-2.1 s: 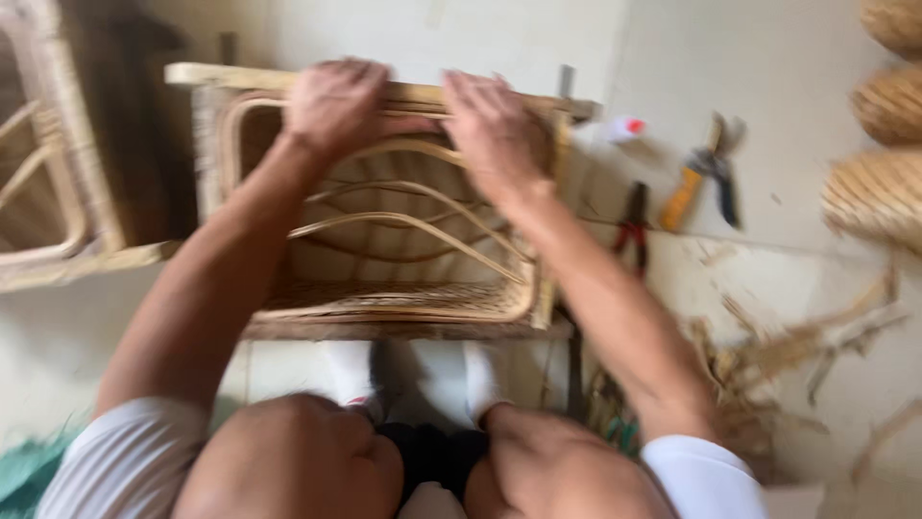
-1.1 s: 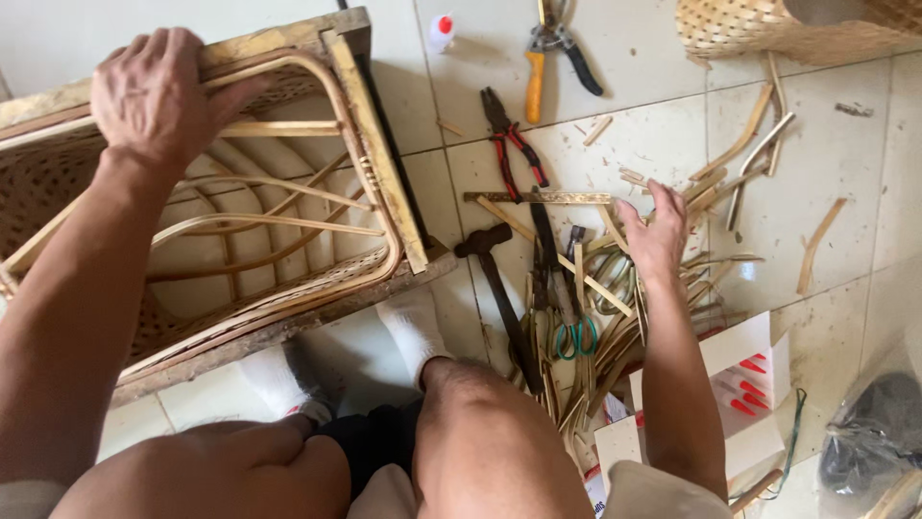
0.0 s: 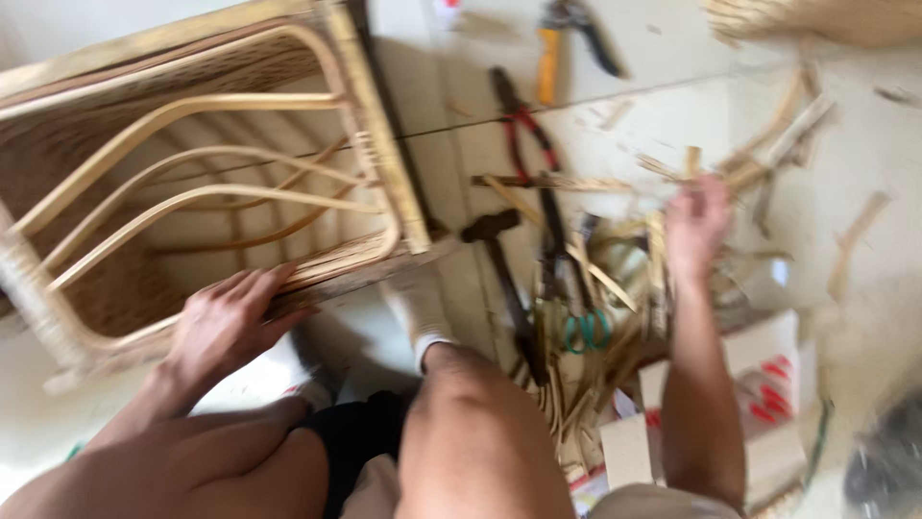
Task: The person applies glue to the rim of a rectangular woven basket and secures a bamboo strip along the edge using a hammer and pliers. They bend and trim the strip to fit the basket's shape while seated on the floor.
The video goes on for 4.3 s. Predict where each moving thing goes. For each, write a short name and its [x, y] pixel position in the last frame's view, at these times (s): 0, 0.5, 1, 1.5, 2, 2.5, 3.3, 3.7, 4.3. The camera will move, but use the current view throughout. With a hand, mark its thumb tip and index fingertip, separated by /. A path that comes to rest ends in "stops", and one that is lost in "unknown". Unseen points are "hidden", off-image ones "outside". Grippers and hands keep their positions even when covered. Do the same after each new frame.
tan bamboo strip: [691, 195] [344, 163] [323, 164] [328, 167] [320, 163] [312, 176] [297, 146] stops
pale bamboo strip: hidden hidden hidden hidden hidden hidden [654, 261] [662, 216] [261, 195]
left hand: [304, 316]/[285, 268] [309, 340]/[293, 294] [319, 335]/[315, 289] [317, 331]/[312, 290] [259, 82]/[191, 37] [225, 107]/[248, 52] [277, 344]/[253, 269] [268, 354]/[251, 308] [274, 349]/[272, 308]
right hand: [675, 193]/[692, 172] [333, 84]/[321, 41] [295, 79]/[282, 44] [290, 92]/[281, 60] [266, 88]/[261, 63] [244, 88]/[244, 62] [653, 224]/[659, 224] [639, 184]/[641, 158] [142, 71]/[118, 31]

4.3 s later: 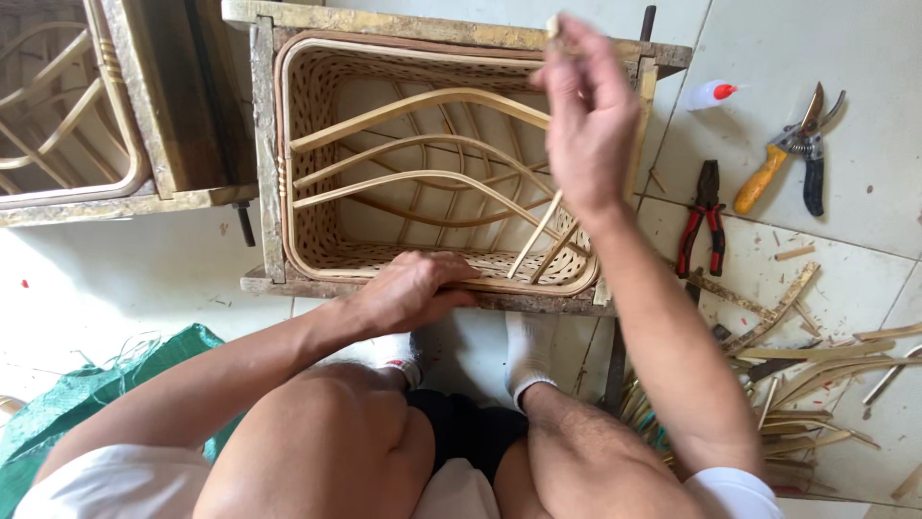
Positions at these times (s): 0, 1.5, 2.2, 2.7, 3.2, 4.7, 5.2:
pale bamboo strip: [563, 180] [552, 166] [528, 159] [550, 159] stops
brown bamboo strip: [771, 317] [771, 317] [771, 317] [760, 311] [859, 264] [504, 189] [500, 164]
left hand: [465, 305]/[472, 268] [517, 62]/outside [484, 52]/[533, 18] [467, 52]/[441, 4] [426, 317]/[424, 254] [468, 73]/[507, 33] [456, 59]/outside
right hand: [559, 47]/[564, 8] [529, 91]/[531, 65] [507, 90]/[514, 66] [812, 260]/[827, 271] outside/[916, 173] [490, 107]/[486, 83] [691, 191]/[707, 153]

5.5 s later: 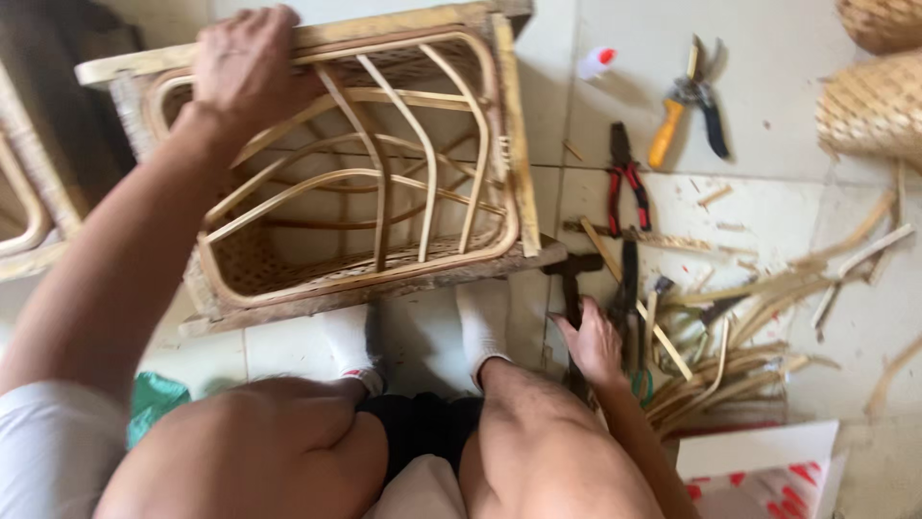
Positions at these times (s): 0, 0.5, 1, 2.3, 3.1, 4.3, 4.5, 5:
dark hammer: [573, 306] [553, 200] [293, 57] [547, 134] [618, 333] [535, 340] stops
red-handled pliers: [624, 174] [624, 174] [624, 174] [624, 174] [624, 174] [626, 182] [633, 180] [462, 194]
left hand: [325, 78]/[284, 32] [333, 75]/[287, 35] [329, 82]/[285, 44] [274, 163]/[240, 104] [190, 324]/[175, 306] [252, 320]/[269, 352] [257, 330]/[285, 348] [268, 326]/[294, 342]
right hand: [562, 311]/[586, 297] [580, 222]/[566, 214] [361, 80]/[370, 81] [559, 137]/[556, 139] [587, 345]/[594, 331] [612, 221]/[665, 187] [624, 208]/[662, 179] [507, 233]/[479, 201]

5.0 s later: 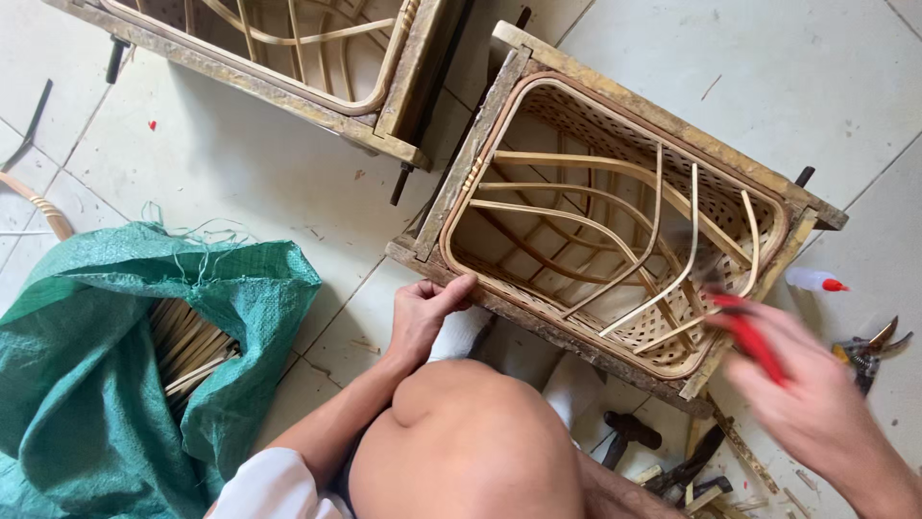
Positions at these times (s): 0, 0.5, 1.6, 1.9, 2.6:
red-handled pliers: [732, 314] [477, 258] [483, 253] [486, 255] [491, 245]
left hand: [466, 281]/[460, 303] [470, 280]/[471, 302] [485, 284]/[481, 304] [486, 283]/[481, 301] [497, 288]/[496, 302]
right hand: [737, 367]/[721, 323] [554, 300]/[531, 263] [561, 283]/[546, 263] [559, 284]/[565, 279] [561, 276]/[574, 271]

